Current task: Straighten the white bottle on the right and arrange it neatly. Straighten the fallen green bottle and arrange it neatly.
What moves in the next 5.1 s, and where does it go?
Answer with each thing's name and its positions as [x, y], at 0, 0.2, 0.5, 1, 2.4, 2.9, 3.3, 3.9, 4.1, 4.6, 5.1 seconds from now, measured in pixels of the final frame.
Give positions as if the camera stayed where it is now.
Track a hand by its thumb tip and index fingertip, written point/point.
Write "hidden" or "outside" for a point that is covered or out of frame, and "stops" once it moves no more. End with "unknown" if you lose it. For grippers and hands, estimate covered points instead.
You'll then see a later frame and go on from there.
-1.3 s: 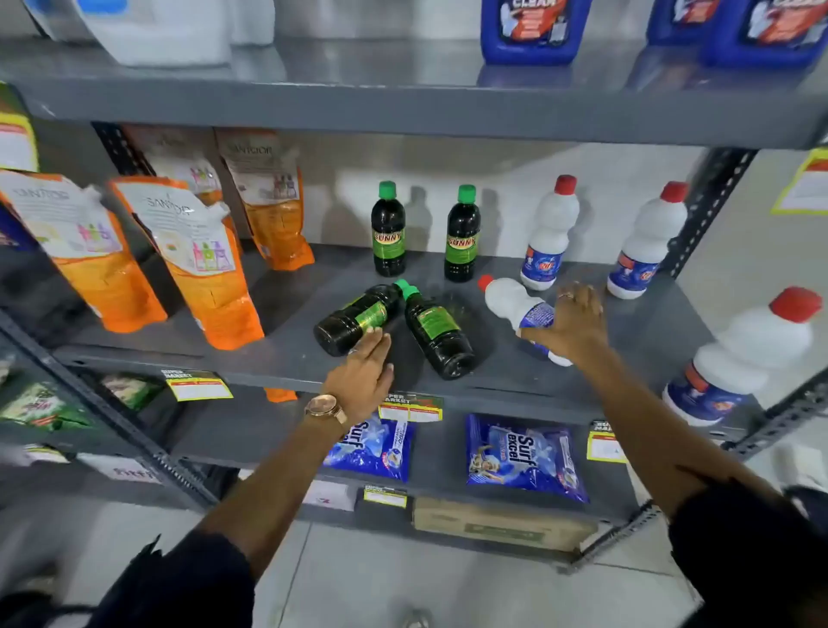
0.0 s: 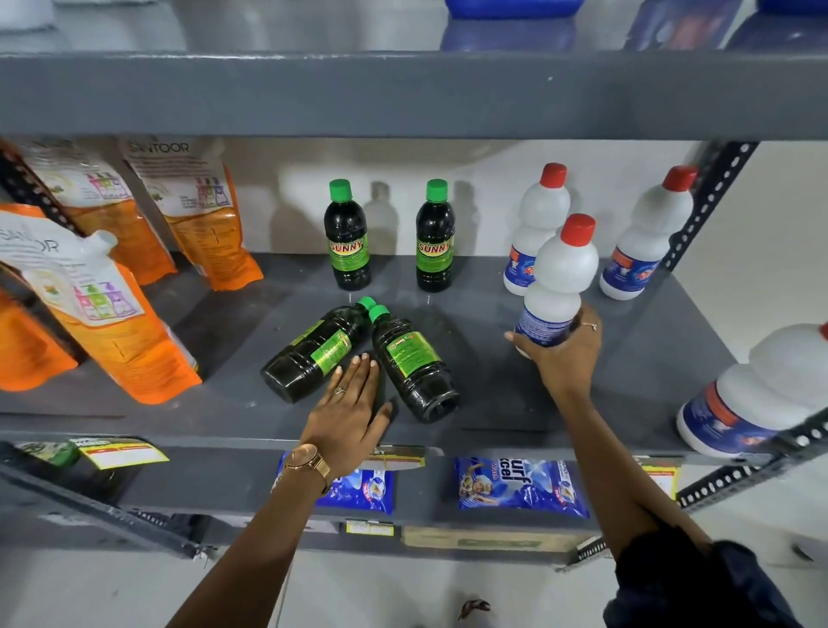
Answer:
white bottle with red cap: [559, 285] [558, 288] [556, 288] [558, 295] [582, 376] [587, 374] stops
dark bottle with green cap: [413, 364] [413, 364] [413, 364] [413, 364] [413, 364] [413, 364] [413, 364] [450, 314] [452, 318] [451, 329] [443, 345]
left hand: [389, 402]/[371, 359] [389, 402]/[371, 359] [389, 403]/[371, 360] [388, 404]/[370, 359] [390, 409]/[370, 361] [393, 410]/[373, 362] [279, 400]/[253, 336] [280, 406]/[254, 342] [281, 409]/[256, 342] stops
right hand: [511, 332]/[563, 300] [519, 341]/[560, 308] [507, 333]/[555, 315] [519, 352]/[561, 320] [530, 430]/[579, 402] [535, 432]/[588, 407] [370, 384]/[446, 345] [391, 334]/[465, 319] [403, 352]/[466, 329] [411, 367]/[456, 344] [400, 385]/[455, 356]

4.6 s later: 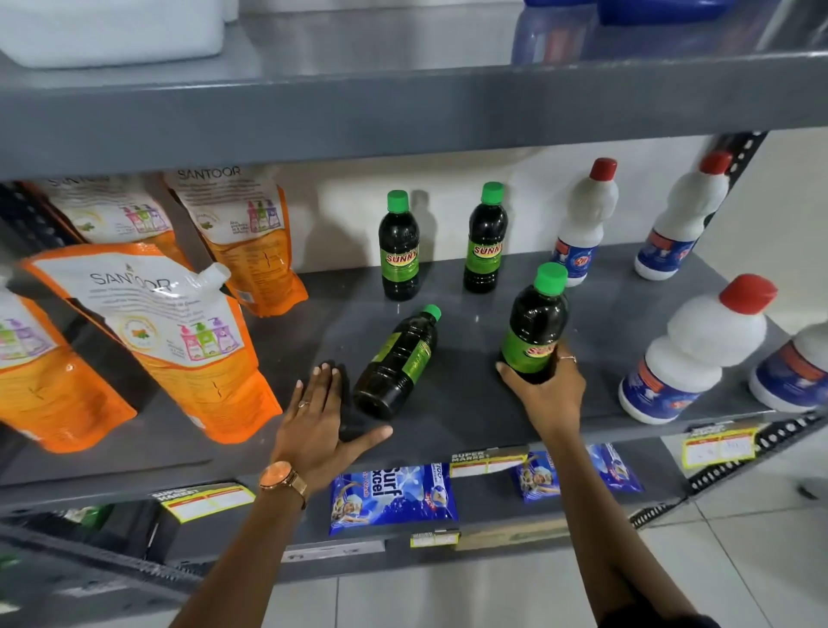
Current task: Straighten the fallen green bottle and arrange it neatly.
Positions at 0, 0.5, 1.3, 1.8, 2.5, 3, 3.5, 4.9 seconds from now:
dark bottle with green cap: [534, 326] [536, 342] [552, 377] [552, 377] [552, 377] [552, 377] [552, 377] [535, 368]
dark bottle with green cap: [397, 363] [397, 363] [397, 363] [397, 365] [428, 330] [419, 334] [416, 337] [406, 385]
left hand: [386, 428]/[334, 366] [385, 433]/[333, 368] [386, 436]/[336, 368] [387, 446]/[337, 365] [370, 425]/[337, 368] [356, 417]/[338, 369] [357, 417]/[338, 369] [438, 453]/[403, 404]
right hand: [499, 368]/[536, 340] [495, 387]/[541, 352] [469, 469]/[510, 438] [374, 347]/[415, 380] [406, 378]/[438, 333] [381, 388]/[428, 347] [396, 396]/[426, 351] [517, 435]/[540, 389]

